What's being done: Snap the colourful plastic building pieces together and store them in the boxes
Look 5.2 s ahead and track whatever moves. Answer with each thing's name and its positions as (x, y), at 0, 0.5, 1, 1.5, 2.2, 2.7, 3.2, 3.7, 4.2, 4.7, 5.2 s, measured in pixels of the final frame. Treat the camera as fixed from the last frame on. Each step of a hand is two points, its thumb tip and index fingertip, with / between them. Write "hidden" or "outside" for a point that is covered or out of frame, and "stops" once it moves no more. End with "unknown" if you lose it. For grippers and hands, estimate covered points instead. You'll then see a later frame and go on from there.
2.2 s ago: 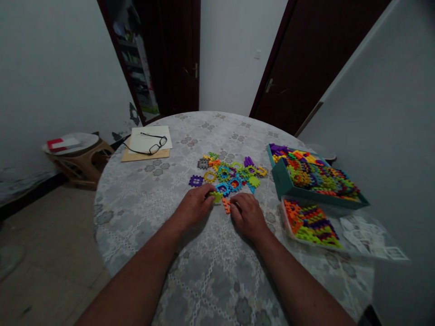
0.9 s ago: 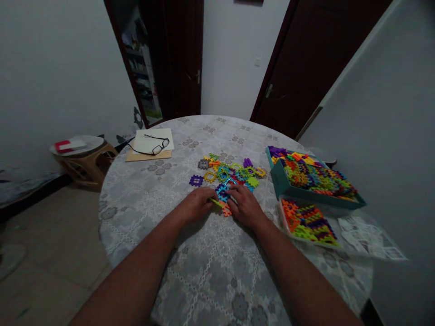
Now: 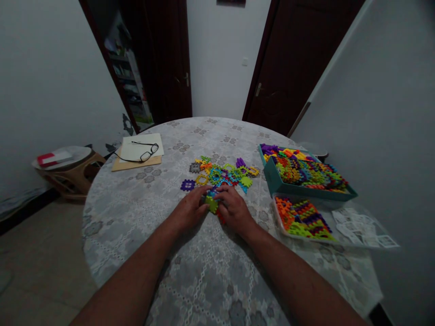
red building piece: hidden hidden (228, 184) (228, 184) (228, 184) (228, 184) (228, 184) (228, 184) (229, 186) (218, 193) hidden
left hand: (205, 206)/(212, 189) (211, 210)/(215, 210) (213, 207)/(219, 198) (211, 203)/(215, 195) (216, 207)/(218, 205) (214, 208)/(218, 205) (213, 207)/(218, 201) (210, 207)/(217, 196) (211, 209)/(217, 198) (211, 207)/(217, 194) (211, 208)/(217, 193)
right hand: (220, 204)/(212, 200) (227, 188)/(229, 181) (227, 192)/(227, 192) (219, 201)/(216, 201) (231, 194)/(227, 190) (229, 199)/(229, 196) (229, 196)/(225, 199) (229, 196)/(222, 195) (233, 194)/(233, 193) (225, 197)/(221, 199) (224, 198)/(216, 195)

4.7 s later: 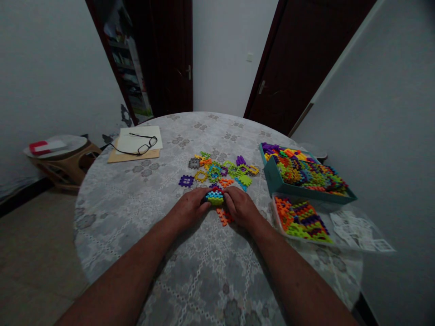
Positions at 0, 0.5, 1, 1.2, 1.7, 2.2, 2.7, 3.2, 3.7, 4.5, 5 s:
stack of green and blue building pieces: (215, 198) (216, 199) (214, 196) (214, 197) (226, 194) (294, 174) (288, 178) (290, 179) hidden hidden hidden
orange triangle piece: (224, 217) (224, 217) (224, 217) (224, 217) (224, 217) (224, 217) (224, 217) (224, 217) (224, 217) (225, 210) (235, 203)
purple square window piece: (186, 181) (186, 181) (186, 181) (186, 181) (186, 181) (186, 181) (186, 181) (186, 181) (186, 181) (210, 198) (218, 196)
left hand: (209, 204)/(216, 192) (209, 205)/(216, 191) (206, 196)/(212, 187) (207, 194)/(211, 189) (212, 195)/(212, 191) (211, 195)/(212, 194) (211, 196)/(213, 196) (204, 188)/(207, 188) (179, 174)/(182, 169) (210, 204)/(213, 194) (212, 204)/(225, 189)
right hand: (224, 195)/(220, 197) (223, 196)/(215, 193) (215, 203)/(214, 192) (212, 204)/(214, 194) (224, 201)/(222, 192) (295, 179)/(291, 171) (290, 185)/(283, 176) (291, 190)/(286, 177) (295, 188)/(290, 178) (223, 218)/(218, 207) (235, 208)/(234, 192)

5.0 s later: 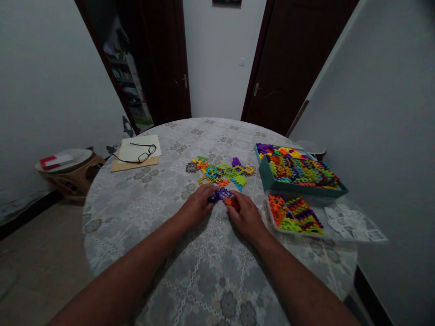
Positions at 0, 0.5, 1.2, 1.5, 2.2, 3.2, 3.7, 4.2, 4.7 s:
orange triangle piece: (229, 202) (227, 201) (227, 203) (227, 204) (310, 206) hidden hidden hidden hidden
cluster of bright purple pieces: (236, 162) (236, 162) (236, 162) (236, 162) (236, 162) (236, 162) (234, 162) (223, 182) (207, 185)
left hand: (209, 205)/(220, 189) (209, 201)/(216, 190) (213, 197)/(214, 190) (212, 197)/(214, 190) (214, 198)/(216, 193) (206, 192)/(209, 189) (206, 192)/(210, 191) (207, 195)/(212, 189) (211, 191)/(213, 187)
right hand: (230, 207)/(228, 192) (229, 205)/(225, 198) (227, 204)/(229, 204) (230, 205)/(229, 204) (310, 203)/(308, 205) (238, 166)/(242, 161) (233, 164)/(235, 161) (224, 188)/(223, 179) (214, 202)/(207, 189)

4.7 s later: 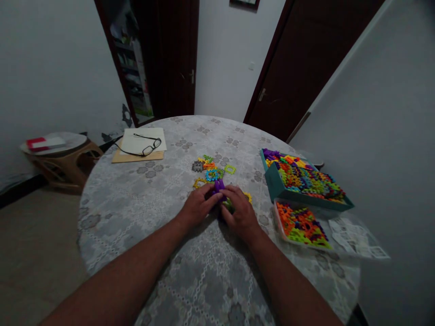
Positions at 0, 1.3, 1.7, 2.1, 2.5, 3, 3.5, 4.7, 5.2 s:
purple square window piece: hidden hidden hidden hidden (212, 199) (212, 199) (212, 200) (219, 202) (220, 205)
cluster of bright purple pieces: (218, 187) (226, 195) (225, 201) (225, 207) (296, 154) (283, 153) hidden hidden hidden
solid lime green square piece: (251, 183) (251, 183) (251, 183) (251, 183) (251, 183) (251, 183) (251, 183) (244, 195) (240, 195)
left hand: (222, 194)/(223, 190) (224, 201)/(229, 193) (224, 202)/(227, 198) (225, 203)/(225, 202) (213, 190)/(212, 194) (211, 190)/(210, 194) (204, 199)/(211, 193) (218, 205)/(219, 202) (218, 205)/(223, 199)
right hand: (224, 205)/(218, 191) (229, 197)/(229, 191) (222, 211)/(219, 194) (223, 217)/(219, 200) (290, 159)/(290, 150) (295, 152)/(293, 148) (247, 198)/(240, 194) (248, 194)/(243, 192) (248, 195)/(243, 192)

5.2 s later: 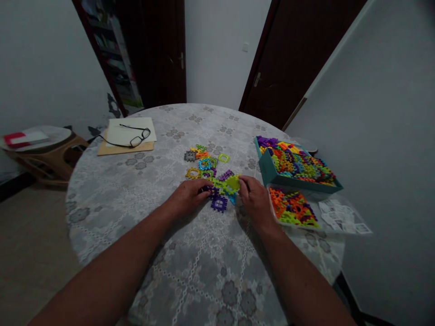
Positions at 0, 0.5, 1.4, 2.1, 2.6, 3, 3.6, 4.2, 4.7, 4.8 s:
purple square window piece: (219, 204) (217, 203) (228, 196) hidden hidden hidden hidden hidden hidden hidden
solid lime green square piece: (232, 183) (216, 193) hidden hidden hidden hidden hidden hidden hidden hidden
left hand: (211, 193)/(215, 187) (211, 197)/(216, 192) (208, 197)/(212, 196) (212, 200)/(217, 198) (213, 202)/(216, 200) (213, 201)/(216, 199) (212, 200)/(219, 188) (210, 199)/(217, 192) (212, 200)/(218, 196) (212, 200)/(217, 198)
right hand: (240, 182)/(235, 179) (218, 198)/(212, 197) (235, 194)/(233, 199) (224, 195)/(216, 196) (234, 195)/(233, 193) (244, 183)/(239, 187) (221, 196)/(216, 195) (224, 197)/(216, 193) (230, 192)/(220, 186) (237, 189)/(230, 181)

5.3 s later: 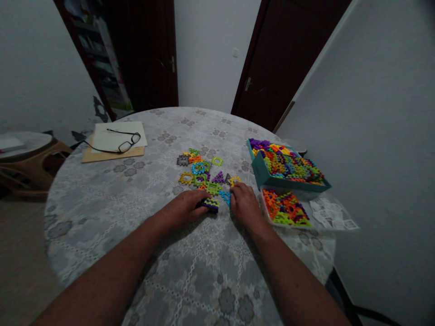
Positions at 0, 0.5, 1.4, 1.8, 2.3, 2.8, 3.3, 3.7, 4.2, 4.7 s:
stack of purple and green building pieces: (211, 205) (211, 204) (208, 200) (208, 201) (290, 170) (326, 173) (322, 177) (319, 176) hidden hidden
yellow square frame piece: (234, 182) (219, 192) hidden hidden hidden hidden hidden hidden hidden hidden
lime green ring piece: hidden hidden (199, 179) (199, 179) (199, 179) (199, 179) (199, 179) (199, 179) (199, 179) (204, 188)
left hand: (208, 208)/(213, 203) (206, 208)/(215, 194) (206, 205)/(211, 196) (207, 208)/(211, 199) (211, 208)/(212, 199) (210, 207)/(210, 200) (210, 207)/(211, 201) (206, 195)/(206, 194) (186, 187)/(187, 177) (202, 197)/(200, 197)
right hand: (233, 195)/(227, 192) (228, 193)/(226, 188) (218, 206)/(210, 197) (212, 209)/(206, 196) (292, 177)/(286, 167) (330, 179)/(321, 172) (326, 183)/(318, 174) (330, 183)/(322, 172) (224, 211)/(219, 194) (224, 200)/(220, 191)

